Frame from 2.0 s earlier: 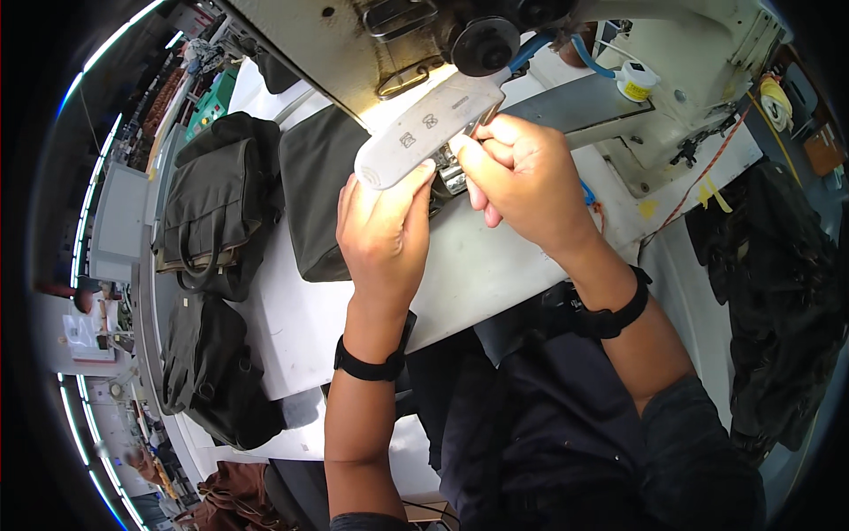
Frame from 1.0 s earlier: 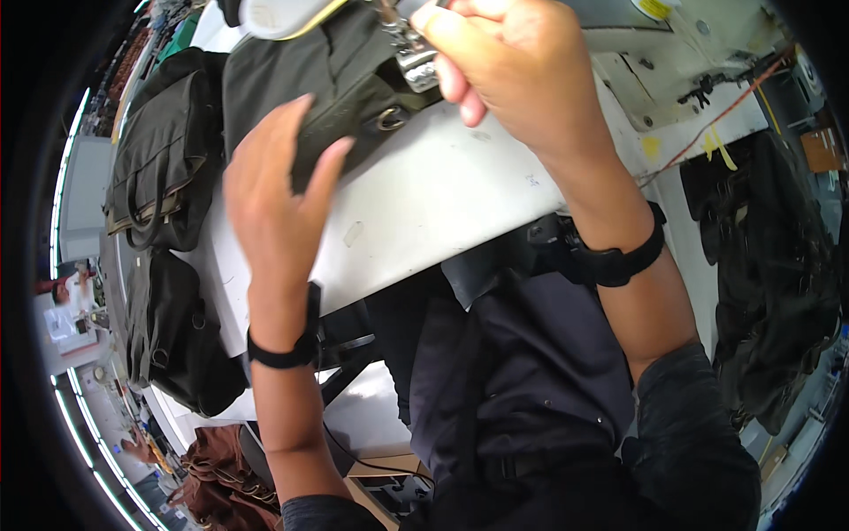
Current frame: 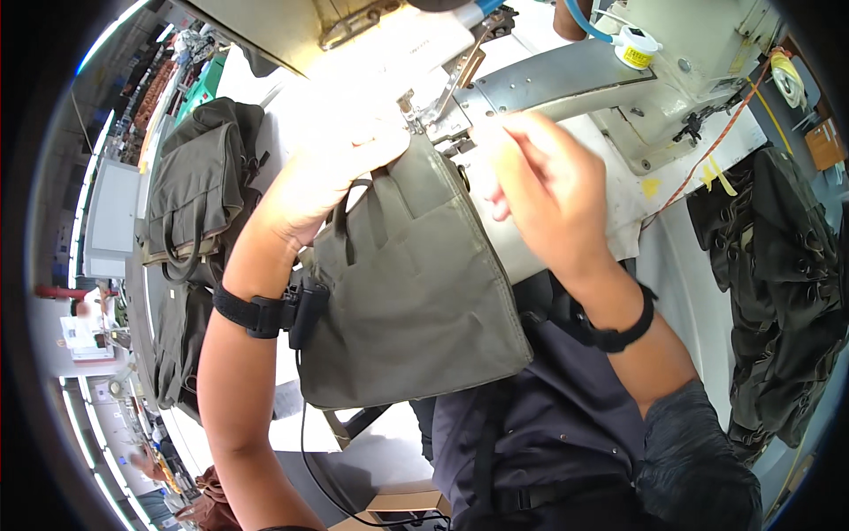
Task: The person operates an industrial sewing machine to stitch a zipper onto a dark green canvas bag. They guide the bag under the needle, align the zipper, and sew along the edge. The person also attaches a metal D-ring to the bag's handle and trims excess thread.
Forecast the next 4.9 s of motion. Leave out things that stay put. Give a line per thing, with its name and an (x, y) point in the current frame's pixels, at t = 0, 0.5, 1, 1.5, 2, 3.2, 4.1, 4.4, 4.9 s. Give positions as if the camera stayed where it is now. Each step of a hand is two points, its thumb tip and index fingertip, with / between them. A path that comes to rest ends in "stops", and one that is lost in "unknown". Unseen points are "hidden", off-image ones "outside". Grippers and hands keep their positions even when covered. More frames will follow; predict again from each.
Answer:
dark green canvas bag: (409, 285) (414, 290) (421, 280) (427, 275) (422, 272) (421, 268) (334, 174) (324, 198) (324, 194)
left hand: (394, 141)/(401, 144) (389, 175)/(385, 168) (418, 169)/(415, 153) (435, 165)/(442, 109) (424, 155)/(436, 84) (419, 155)/(440, 84) (401, 271)/(399, 179) (436, 235)/(418, 153) (414, 228)/(419, 154)
right hand: (491, 150)/(477, 156) (451, 189)/(422, 177) (467, 180)/(433, 160) (475, 142)/(484, 124) (470, 131)/(472, 115) (464, 119)/(466, 113) (441, 189)/(439, 184) (461, 172)/(459, 193) (455, 131)/(466, 186)

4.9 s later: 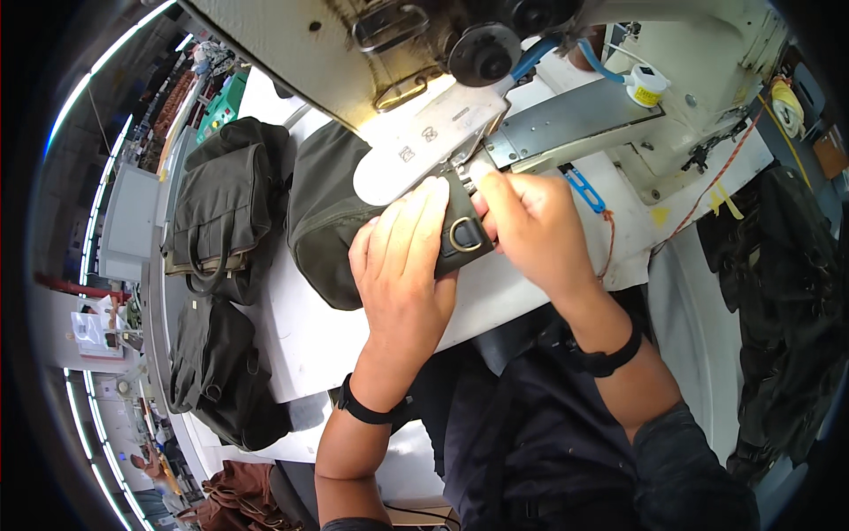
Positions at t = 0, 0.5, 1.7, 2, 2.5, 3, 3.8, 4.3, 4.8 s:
dark green canvas bag: (356, 223) (351, 213) (358, 227) (368, 227) (368, 227) (356, 220) (367, 205) (367, 210) (346, 198)
left hand: (437, 256)/(444, 190) (428, 255)/(435, 191) (449, 228)/(442, 206) (468, 223)/(444, 210) (453, 214)/(439, 215) (435, 193)/(424, 183) (447, 259)/(450, 216) (432, 248)/(447, 207) (432, 241)/(441, 191)
right hand: (477, 169)/(486, 219) (466, 218)/(447, 215) (476, 239)/(469, 218) (472, 237)/(466, 222) (478, 243)/(476, 244) (472, 207)/(475, 217) (480, 233)/(465, 218) (476, 211)/(457, 203) (480, 183)/(473, 201)

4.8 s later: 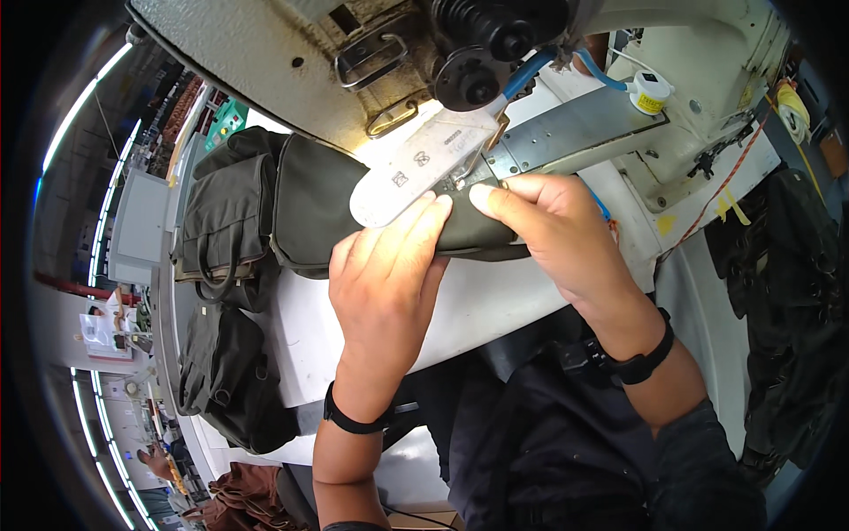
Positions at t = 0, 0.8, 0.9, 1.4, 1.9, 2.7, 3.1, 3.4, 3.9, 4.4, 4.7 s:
dark green canvas bag: (352, 212) (345, 197) (347, 190) (354, 192) (357, 194) (356, 194) (353, 187) (353, 186) (350, 190) (353, 200) (368, 187)
left hand: (437, 254)/(445, 206) (427, 241)/(445, 209) (430, 232)/(446, 207) (433, 235)/(449, 205) (433, 234)/(449, 205) (432, 238)/(450, 206) (432, 233)/(448, 206) (431, 234)/(449, 206) (431, 233)/(448, 202) (483, 279)/(439, 209) (481, 256)/(434, 194)
right hand: (484, 198)/(477, 215) (478, 155)/(483, 157) (478, 153)/(484, 153) (489, 179)/(487, 167) (478, 182)/(485, 175) (479, 175)/(489, 172) stops

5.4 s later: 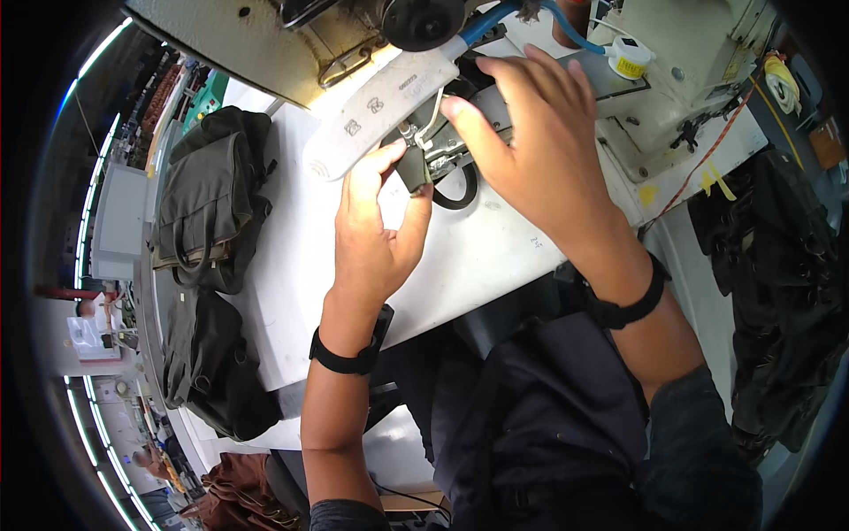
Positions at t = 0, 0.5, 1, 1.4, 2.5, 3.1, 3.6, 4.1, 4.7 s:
dark green canvas bag: (414, 162) (403, 144) (417, 154) (427, 166) (406, 158) (400, 149) (395, 142) stops
left hand: (424, 186)/(399, 144) (405, 185)/(407, 162) (418, 198)/(419, 167) (422, 207)/(419, 166) (419, 204)/(420, 170) (417, 193)/(415, 162) (388, 175)/(385, 159) (393, 178)/(392, 162) (406, 166)/(404, 156)
right hand: (459, 110)/(486, 87) (438, 113)/(463, 86) (447, 117)/(469, 89) (440, 198)/(439, 185) (434, 205)/(430, 181) (436, 187)/(427, 180) (439, 183)/(437, 183) (431, 182)/(437, 183) (429, 183)/(445, 187)

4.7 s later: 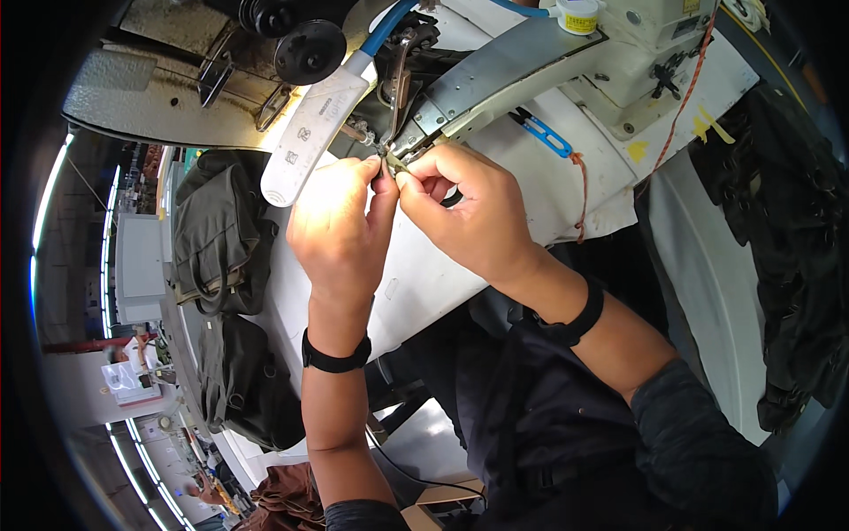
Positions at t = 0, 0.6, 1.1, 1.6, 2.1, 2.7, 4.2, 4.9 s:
dark green canvas bag: (369, 149) (370, 164) (370, 159) (369, 163) (372, 163) (381, 166) (377, 162) (384, 168)
left hand: (380, 170)/(373, 162) (390, 196)/(383, 187) (387, 194)/(380, 178) (391, 196)/(387, 170) (394, 201)/(386, 172) (402, 205)/(391, 184) (382, 201)/(383, 186) (387, 197)/(383, 176)
right hand: (403, 182)/(419, 183) (408, 195)/(404, 186) (404, 179)/(402, 188) (410, 185)/(408, 190) (408, 188)/(403, 184) (418, 192)/(403, 187) (403, 175)/(405, 197) (404, 170)/(400, 188)

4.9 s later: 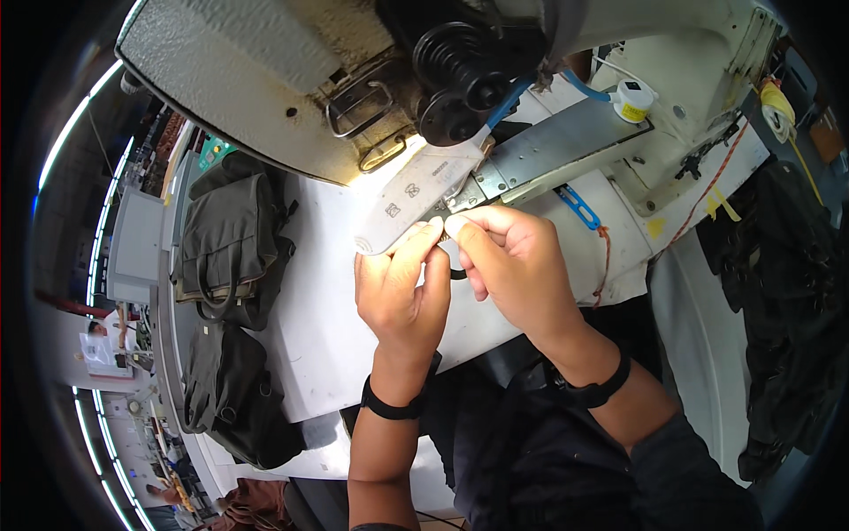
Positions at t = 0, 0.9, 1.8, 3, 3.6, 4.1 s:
dark green canvas bag: (435, 219) (439, 218) (423, 222) (423, 228) (418, 213) (429, 212)
left hand: (430, 246)/(434, 227) (422, 230)/(427, 217) (399, 228)/(410, 208) (399, 241)/(418, 223) (417, 243)/(411, 202) (423, 238)/(422, 209)
right hand: (457, 225)/(448, 241) (456, 227)/(445, 253) (455, 180)/(485, 200) (455, 178)/(469, 208) (421, 236)/(415, 253) (440, 240)/(427, 268)

